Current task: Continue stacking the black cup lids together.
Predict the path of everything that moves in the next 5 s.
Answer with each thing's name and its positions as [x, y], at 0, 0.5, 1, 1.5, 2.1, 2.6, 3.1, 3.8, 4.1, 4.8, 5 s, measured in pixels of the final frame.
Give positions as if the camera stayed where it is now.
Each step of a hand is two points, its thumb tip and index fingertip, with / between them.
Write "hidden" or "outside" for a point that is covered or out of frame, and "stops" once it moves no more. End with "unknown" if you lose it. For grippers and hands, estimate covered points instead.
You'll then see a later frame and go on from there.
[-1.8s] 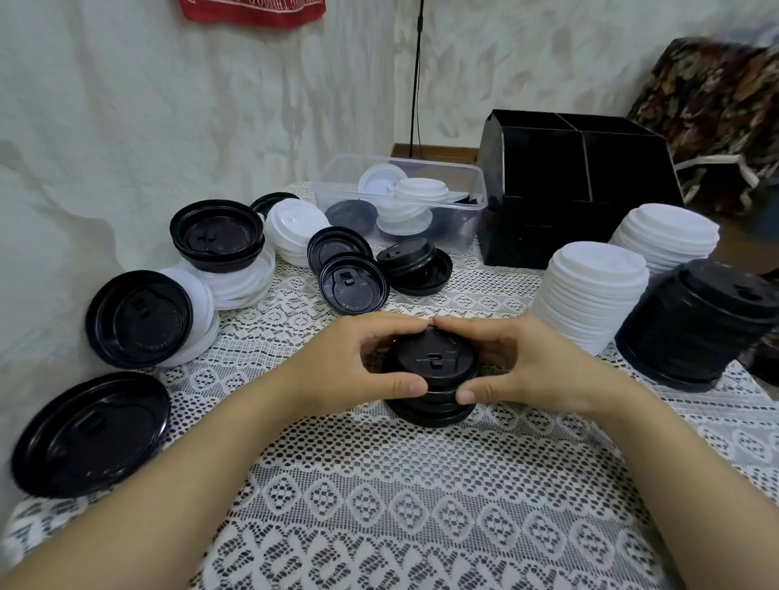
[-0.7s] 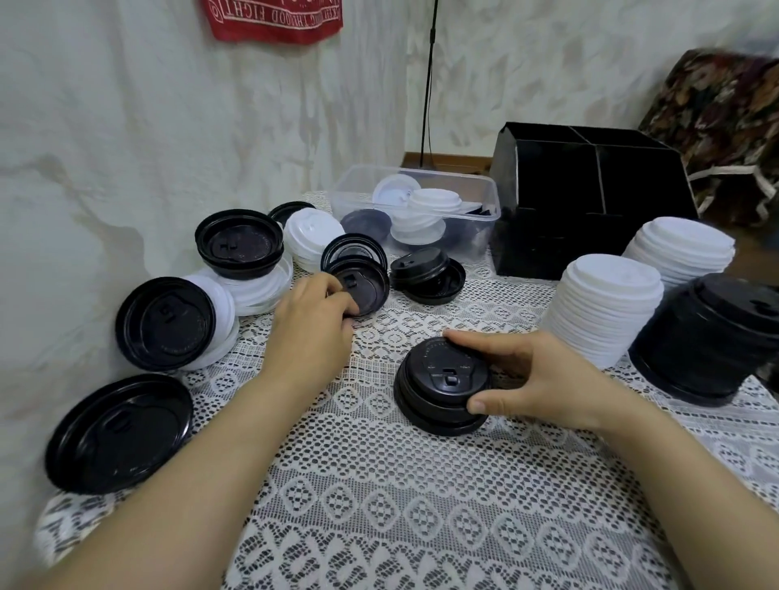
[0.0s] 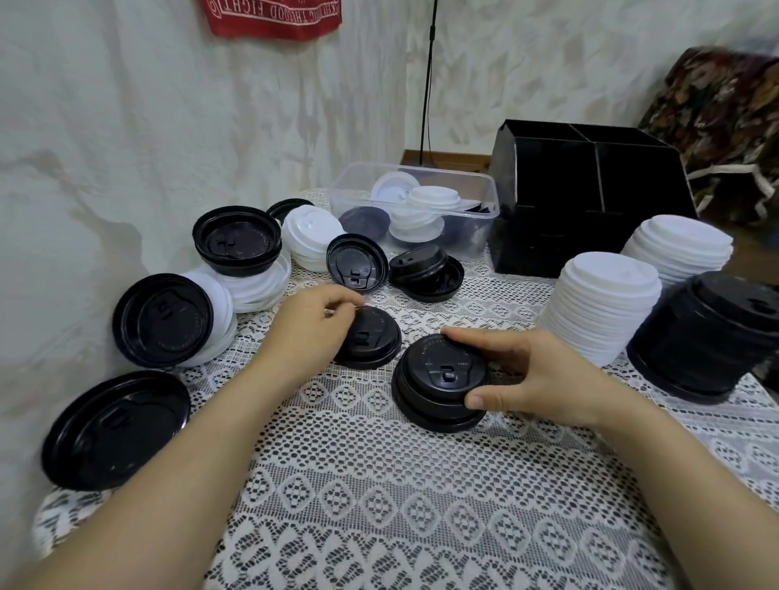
stack of black cup lids: [441, 382] [440, 382] [436, 381] [433, 379] [433, 379] [432, 371] [432, 368] [431, 368] [432, 368] [434, 379] [434, 379]
black cup lid: [366, 336] [371, 309] [420, 325] [436, 347] [436, 354] [437, 348] [437, 347] [436, 347] [437, 347] [441, 352] hidden
black cup lid: [357, 263] [357, 263] [357, 263] [357, 263] [357, 263] [359, 263] [373, 282] [360, 321] [365, 324] [410, 305] [434, 329]
left hand: [351, 302]/[367, 294] [386, 337]/[377, 275] [433, 358]/[424, 294] [451, 390]/[441, 316] [443, 386]/[441, 315] [346, 304]/[357, 290] [372, 293]/[369, 264] [356, 342]/[376, 286] [367, 350]/[364, 281] [420, 338]/[407, 262] [454, 370]/[434, 287]
right hand: [468, 411]/[438, 333] [460, 436]/[431, 331] [444, 421]/[444, 290] [440, 374]/[436, 306] [452, 396]/[434, 316] [451, 395]/[435, 317] [451, 393]/[435, 317] [453, 393]/[434, 317] [452, 393]/[435, 318] [468, 328]/[457, 283] [467, 338]/[454, 280]

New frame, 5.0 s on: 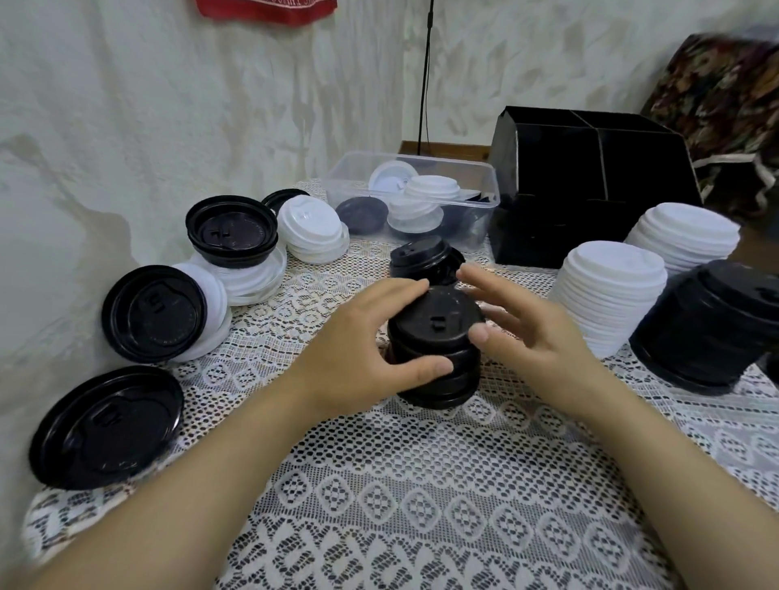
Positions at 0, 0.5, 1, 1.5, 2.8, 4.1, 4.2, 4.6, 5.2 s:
stack of black cup lids: [436, 377] [436, 375] [435, 376] [432, 375] [431, 360] [431, 367] [433, 367] [439, 360] [436, 359]
black cup lid: [435, 320] [436, 332] [435, 341] [434, 343] [415, 342] hidden hidden hidden hidden
black cup lid: [419, 253] [419, 253] [419, 253] [419, 253] [446, 305] [436, 338] stops
left hand: [454, 363]/[433, 278] [454, 377]/[435, 293] [447, 381]/[434, 296] [443, 387]/[438, 299] [446, 382]/[441, 304] [442, 376]/[442, 302] [445, 377]/[445, 305] [448, 378]/[443, 309] [445, 378]/[437, 307]
right hand: [468, 330]/[454, 271] [450, 347]/[438, 308] [458, 365]/[441, 320] [462, 356]/[441, 317] [447, 342]/[442, 288] [442, 351]/[421, 312] [447, 339]/[425, 307] [431, 286]/[444, 236] [452, 234]/[445, 244]

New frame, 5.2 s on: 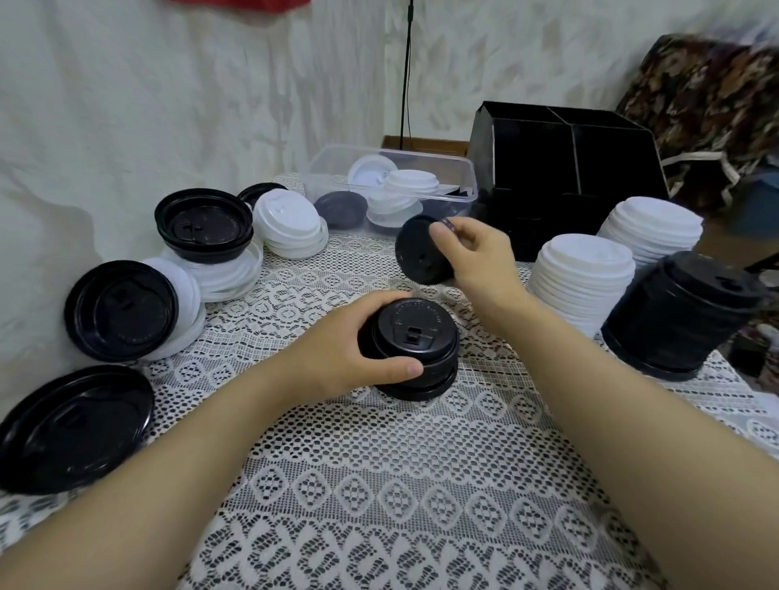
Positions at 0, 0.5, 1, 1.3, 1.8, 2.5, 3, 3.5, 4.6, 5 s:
black cup lid: [425, 249] [435, 273] [434, 274] [436, 275] [447, 261] [416, 322] [417, 325] [416, 325] hidden hidden
black cup lid: [408, 267] [408, 267] [408, 267] [408, 267] [408, 267] [408, 267] [408, 267] [408, 267] [414, 315] [413, 323]
left hand: [423, 371]/[416, 300] [422, 370]/[417, 299] [419, 371]/[417, 302] [422, 368]/[419, 300] [424, 368]/[418, 299] [417, 390]/[404, 284] [426, 359]/[423, 286] [425, 364]/[415, 297] [410, 377]/[412, 297] [415, 391]/[412, 288]
right hand: [430, 227]/[423, 237] [431, 287]/[437, 239] [414, 298]/[432, 249] [412, 301]/[432, 248] [422, 283]/[445, 232] [392, 362]/[393, 295] [411, 344]/[392, 302] [433, 300]/[446, 248] [414, 358]/[402, 285] [410, 372]/[402, 297]

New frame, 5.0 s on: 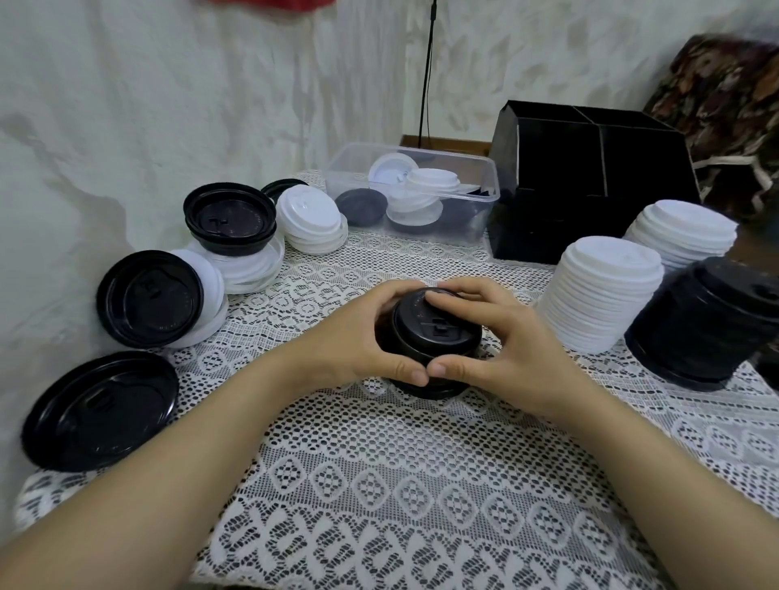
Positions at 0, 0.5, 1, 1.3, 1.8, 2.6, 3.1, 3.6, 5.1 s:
stack of black cup lids: [430, 353] [431, 353] [431, 353] [433, 349] [355, 409] [277, 425] [278, 421] [278, 419] [340, 354]
black cup lid: [436, 321] [436, 322] [432, 329] [433, 327] [348, 392] [252, 413] [253, 410] [252, 408] [337, 347]
black cup lid: [100, 410] [100, 410] [100, 410] [100, 410] [100, 410] [100, 410] [100, 405] [116, 410] [276, 432]
left hand: [433, 390]/[432, 287] [437, 353]/[441, 283] [439, 359]/[449, 288] [443, 356]/[445, 287] [363, 426]/[365, 328] [269, 427]/[267, 339] [166, 423]/[160, 422] [42, 346]/[89, 375] [288, 482]/[266, 330]
right hand: [429, 371]/[422, 295] [430, 378]/[423, 295] [422, 405]/[419, 300] [424, 402]/[421, 298] [343, 467]/[341, 339] [268, 473]/[261, 357] [266, 479]/[260, 360] [265, 491]/[260, 358] [312, 408]/[348, 307]

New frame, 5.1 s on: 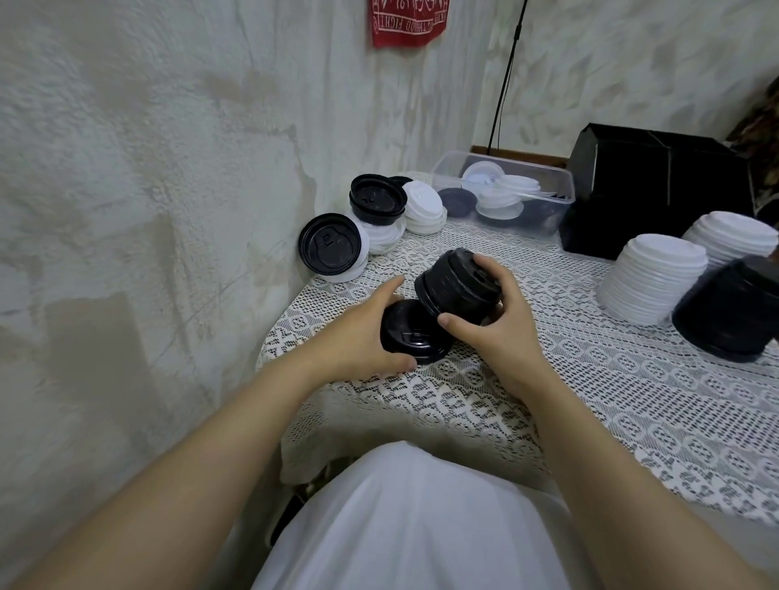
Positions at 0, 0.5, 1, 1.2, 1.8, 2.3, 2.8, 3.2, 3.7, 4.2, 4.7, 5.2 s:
stack of black cup lids: [459, 288] [422, 317] [419, 320] stops
black cup lid: [470, 274] [427, 298] [421, 301] [420, 302] [418, 302] [419, 304] [420, 302] [420, 302] [420, 302] [416, 300] [412, 297] hidden
black cup lid: [330, 243] [330, 243] [330, 243] [330, 243] [330, 243] [330, 243] [334, 242] [339, 243] [373, 246] [399, 272] [456, 272] [421, 294]
left hand: [416, 366]/[406, 272] [409, 364]/[385, 255] [412, 361]/[396, 276] [424, 329]/[404, 269] [424, 331]/[413, 278] [385, 298]/[391, 275] [351, 264]/[344, 264] [358, 270]/[347, 267] [335, 215]/[364, 222] [407, 210]/[411, 220] [422, 317]/[413, 253] [426, 342]/[407, 268]
right hand: [438, 320]/[467, 259] [413, 356]/[421, 280] [407, 359]/[417, 282] [406, 360]/[414, 283] [439, 311]/[425, 281] [404, 353]/[424, 278] [406, 350]/[426, 273] [407, 351]/[425, 274] [407, 350]/[428, 270] [403, 321]/[438, 228] [437, 295]/[457, 243] [406, 323]/[407, 276]

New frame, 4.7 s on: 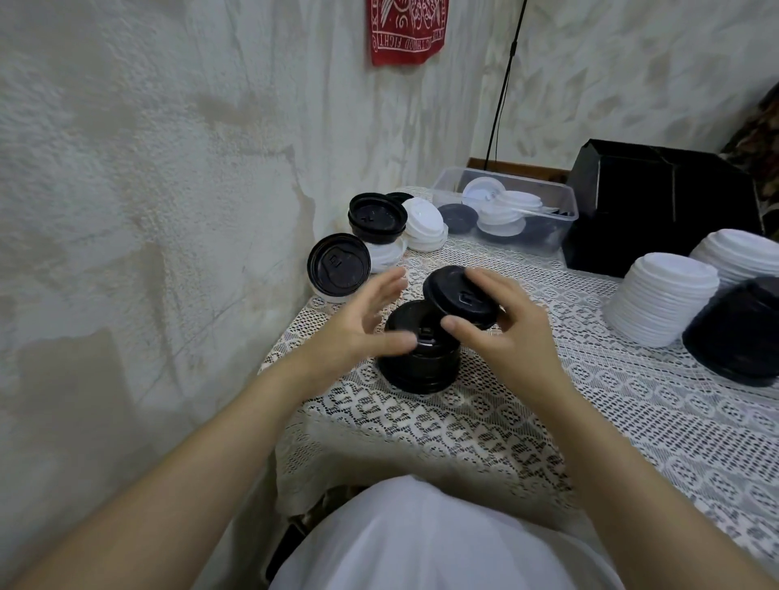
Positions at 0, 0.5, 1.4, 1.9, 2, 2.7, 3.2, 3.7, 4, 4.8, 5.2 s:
black cup lid: [461, 297] [425, 320] [424, 330] [427, 327] [425, 326] [426, 327] [422, 326] [422, 326] [422, 326] hidden hidden
black cup lid: [338, 264] [338, 264] [338, 264] [340, 261] [339, 261] [368, 259] [397, 272] [432, 295] [457, 288] [426, 320] [424, 326]
left hand: [426, 347]/[416, 276] [430, 370]/[410, 290] [424, 358]/[415, 306] [356, 291]/[346, 271] [349, 297]/[345, 286] [360, 276]/[360, 271] [358, 234]/[374, 223] [411, 236]/[425, 232] [397, 292]/[394, 247] [441, 372]/[418, 304] [442, 373]/[411, 295]
right hand: [441, 321]/[462, 266] [409, 352]/[410, 300] [419, 358]/[412, 315] [421, 355]/[413, 311] [420, 355]/[412, 312] [419, 356]/[412, 313] [451, 330]/[467, 271] [411, 342]/[439, 252] [437, 317]/[462, 253] [416, 348]/[419, 294] [415, 351]/[414, 306]

